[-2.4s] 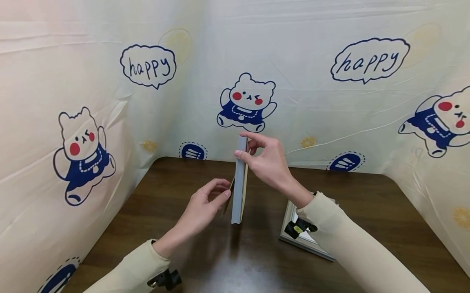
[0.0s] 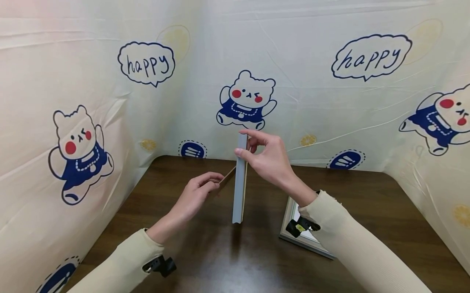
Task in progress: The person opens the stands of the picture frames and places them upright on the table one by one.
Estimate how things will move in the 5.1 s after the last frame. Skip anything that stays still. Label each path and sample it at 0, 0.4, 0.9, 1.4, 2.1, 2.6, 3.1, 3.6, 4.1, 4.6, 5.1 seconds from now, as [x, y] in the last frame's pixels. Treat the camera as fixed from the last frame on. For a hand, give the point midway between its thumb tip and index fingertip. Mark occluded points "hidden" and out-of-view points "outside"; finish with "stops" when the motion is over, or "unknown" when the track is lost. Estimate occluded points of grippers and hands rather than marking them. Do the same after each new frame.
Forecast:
left hand: [213, 181] [213, 179] [209, 176] [210, 177] [231, 205] [238, 207] [238, 204] [236, 201] [237, 199] [235, 196] [232, 196]

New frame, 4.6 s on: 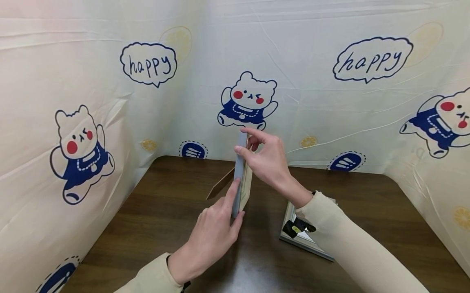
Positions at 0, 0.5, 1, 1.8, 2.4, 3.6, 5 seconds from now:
left hand: [236, 197] [234, 197] [232, 196] [229, 196] [226, 196] [223, 199] [217, 198]
right hand: [230, 139] [229, 140] [227, 140] [224, 140] [221, 140] [219, 143] [245, 150]

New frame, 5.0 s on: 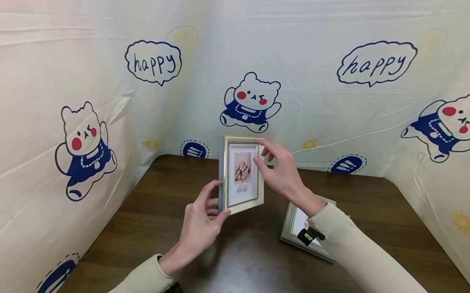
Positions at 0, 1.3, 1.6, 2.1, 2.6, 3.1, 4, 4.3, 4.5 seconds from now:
silver picture frame with pink flower photo: [242, 173] [237, 173] [236, 174] [235, 176] [232, 176] [230, 184] [227, 184] stops
left hand: [220, 197] [209, 195] [207, 195] [204, 192] [200, 191] [198, 192] [196, 187] stops
right hand: [249, 150] [252, 157] [252, 158] [252, 160] [248, 163] [245, 168] [242, 171] stops

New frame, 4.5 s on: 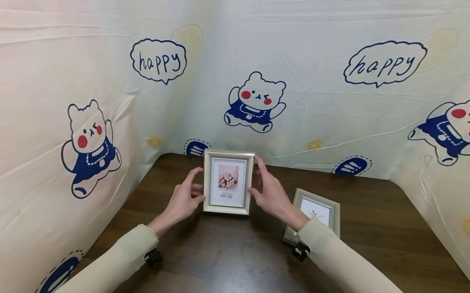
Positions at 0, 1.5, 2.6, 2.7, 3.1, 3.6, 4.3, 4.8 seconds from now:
left hand: [197, 184] [194, 192] [243, 221] [246, 222] [260, 223] [276, 219] [283, 216] [288, 218]
right hand: [244, 173] [246, 176] [276, 215] [276, 217] [283, 219] [308, 212] [327, 214] [331, 217]

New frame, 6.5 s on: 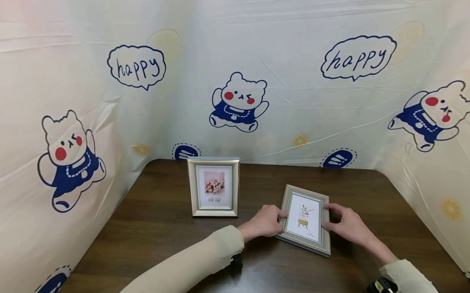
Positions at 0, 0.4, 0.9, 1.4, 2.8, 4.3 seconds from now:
silver picture frame with potted plant print: [304, 218] [304, 218] [304, 218] [305, 218] [305, 214] [308, 208]
left hand: [278, 223] [276, 218] [275, 223] [276, 223] [275, 216] [277, 210]

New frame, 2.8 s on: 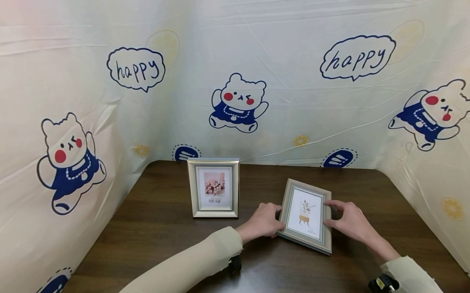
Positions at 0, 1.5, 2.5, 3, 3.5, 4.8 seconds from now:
silver picture frame with potted plant print: [305, 215] [308, 209] [308, 205] [309, 203] [308, 201] [307, 198]
left hand: [276, 217] [277, 211] [279, 210] [280, 209] [279, 207] [279, 205]
right hand: [318, 213] [321, 209] [321, 205] [322, 203] [321, 201] [319, 197]

